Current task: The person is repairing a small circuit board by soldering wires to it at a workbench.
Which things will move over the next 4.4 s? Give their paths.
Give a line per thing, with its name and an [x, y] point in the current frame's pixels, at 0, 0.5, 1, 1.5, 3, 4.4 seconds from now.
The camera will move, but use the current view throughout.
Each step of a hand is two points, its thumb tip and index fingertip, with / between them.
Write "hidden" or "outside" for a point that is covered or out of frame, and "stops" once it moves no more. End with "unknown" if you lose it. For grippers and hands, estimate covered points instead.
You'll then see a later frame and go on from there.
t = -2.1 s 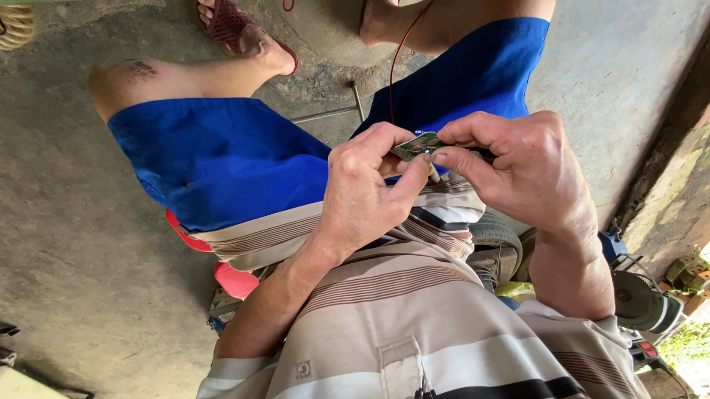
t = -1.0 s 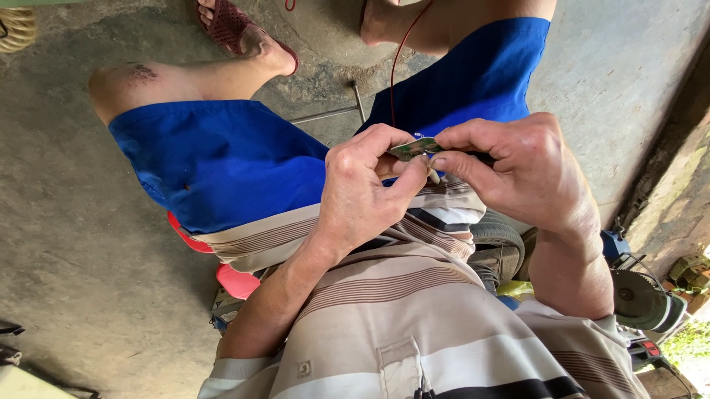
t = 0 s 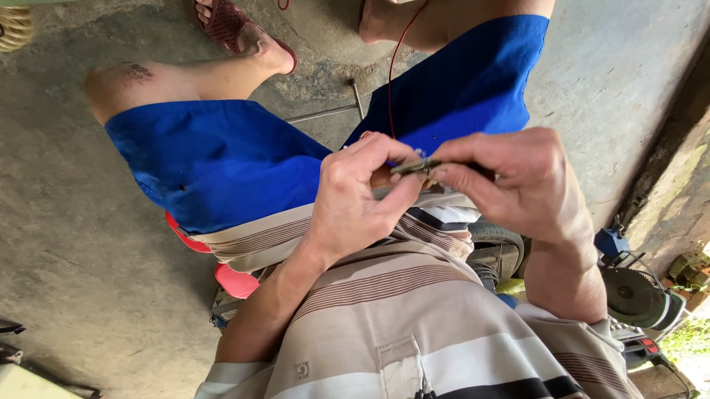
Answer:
small green circuit board with coloured wires: [415, 167] [412, 252] [414, 250] [412, 244] [412, 239] [407, 235]
test probe with red lead: [423, 184] [415, 193] [397, 187] [397, 184] [401, 181] [399, 174]
test probe with black lead: [479, 171] [426, 211] [421, 213] [418, 211] [418, 209] [413, 205]
left hand: [415, 174]/[415, 170] [419, 243]/[414, 231] [408, 236]/[407, 228] [415, 244]/[411, 225] [405, 228]/[409, 216] [412, 236]/[406, 214]
right hand: [433, 172]/[430, 159] [442, 248]/[427, 238] [437, 246]/[427, 237] [433, 241]/[425, 229] [435, 226]/[424, 224] [436, 222]/[418, 218]

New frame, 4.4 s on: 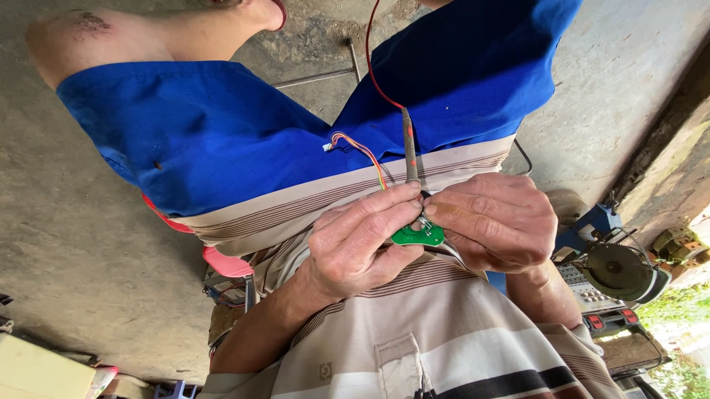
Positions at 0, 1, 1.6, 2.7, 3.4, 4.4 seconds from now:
small green circuit board with coloured wires: [418, 229] [416, 227] [417, 228] [418, 213] [422, 252] [392, 234]
test probe with red lead: [412, 158] [410, 157] [410, 155] [408, 175] [305, 107] [336, 246]
test probe with black lead: [426, 195] hidden hidden hidden [505, 179] [509, 182]
left hand: [424, 231]/[418, 206] [426, 219]/[416, 201] [427, 227]/[415, 203] [402, 200]/[412, 199] [323, 134]/[336, 138] [366, 253]/[364, 202]
right hand: [452, 215]/[430, 210] [444, 206]/[427, 206] [445, 208]/[428, 209] [428, 205]/[425, 198] [456, 246]/[432, 232] [413, 228]/[411, 221]

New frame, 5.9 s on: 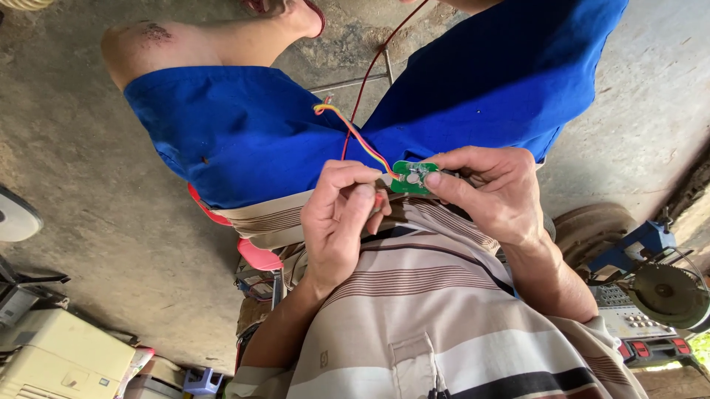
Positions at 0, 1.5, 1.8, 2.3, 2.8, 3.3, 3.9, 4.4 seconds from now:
small green circuit board with coloured wires: [414, 177] [406, 178] [405, 178] [408, 177] [408, 184] [407, 188] [406, 191] [411, 216]
test probe with red lead: [375, 197] [373, 197] [372, 195] [378, 185] [382, 185] [382, 192] [378, 194] hidden
test probe with black lead: [457, 175] [453, 186] [453, 186] [450, 179] [451, 182] [462, 193] [464, 198] hidden
left hand: [364, 188]/[381, 175] [398, 190]/[391, 162] [398, 189]/[392, 161] [388, 191]/[391, 147] [400, 195]/[405, 168] [405, 200]/[408, 184] [404, 202]/[405, 190] [400, 230]/[407, 226]
right hand: [425, 180]/[423, 170] [420, 191]/[425, 187] [421, 195]/[421, 182] [429, 178]/[431, 163] [423, 183]/[427, 173] [421, 183]/[423, 180] [421, 191]/[423, 183] [434, 208]/[433, 211]

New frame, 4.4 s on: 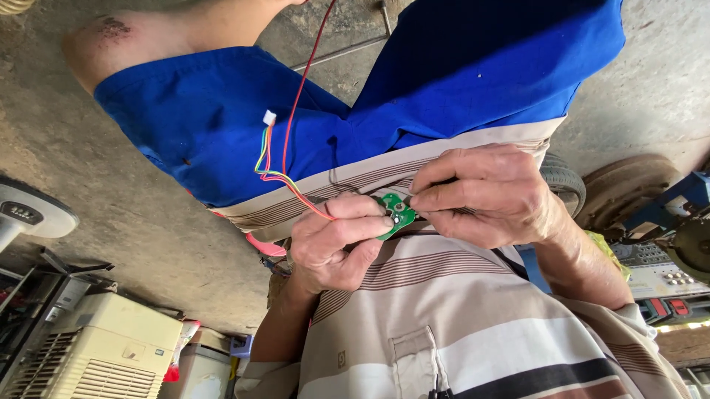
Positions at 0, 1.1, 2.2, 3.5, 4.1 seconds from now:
small green circuit board with coloured wires: [395, 214] [405, 229] [402, 231] stops
test probe with black lead: hidden [497, 149] [489, 153] [486, 152] [483, 156]
left hand: [386, 229]/[392, 225] [388, 237]/[399, 246] [389, 243]/[394, 247] stops
right hand: [420, 205]/[416, 210] [419, 224]/[421, 231] [418, 227]/[412, 233] [413, 225]/[406, 231] [413, 230]/[406, 235]

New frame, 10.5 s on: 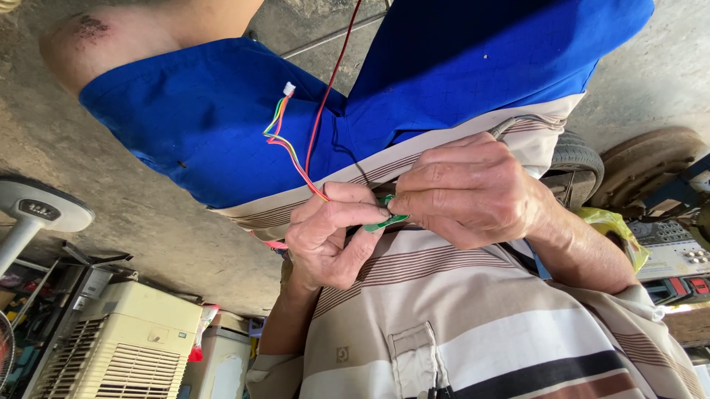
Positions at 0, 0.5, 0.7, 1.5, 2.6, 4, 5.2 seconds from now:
test probe with red lead: hidden hidden hidden [337, 196] hidden [350, 209] hidden
test probe with black lead: [494, 133] [493, 140] [491, 140] [484, 140] [485, 135] [496, 116] [489, 128]
left hand: [375, 227]/[382, 215] [372, 232]/[381, 221] [374, 233]/[381, 227] [369, 237]/[378, 236] [379, 229]/[384, 223] [375, 210]/[378, 202] [378, 226]/[385, 221]
right hand: [403, 201]/[395, 203] [401, 214]/[396, 211] [402, 221]/[399, 214] [403, 221]/[400, 218] [407, 220]/[400, 215] [395, 193]/[392, 190] [404, 212]/[400, 210]

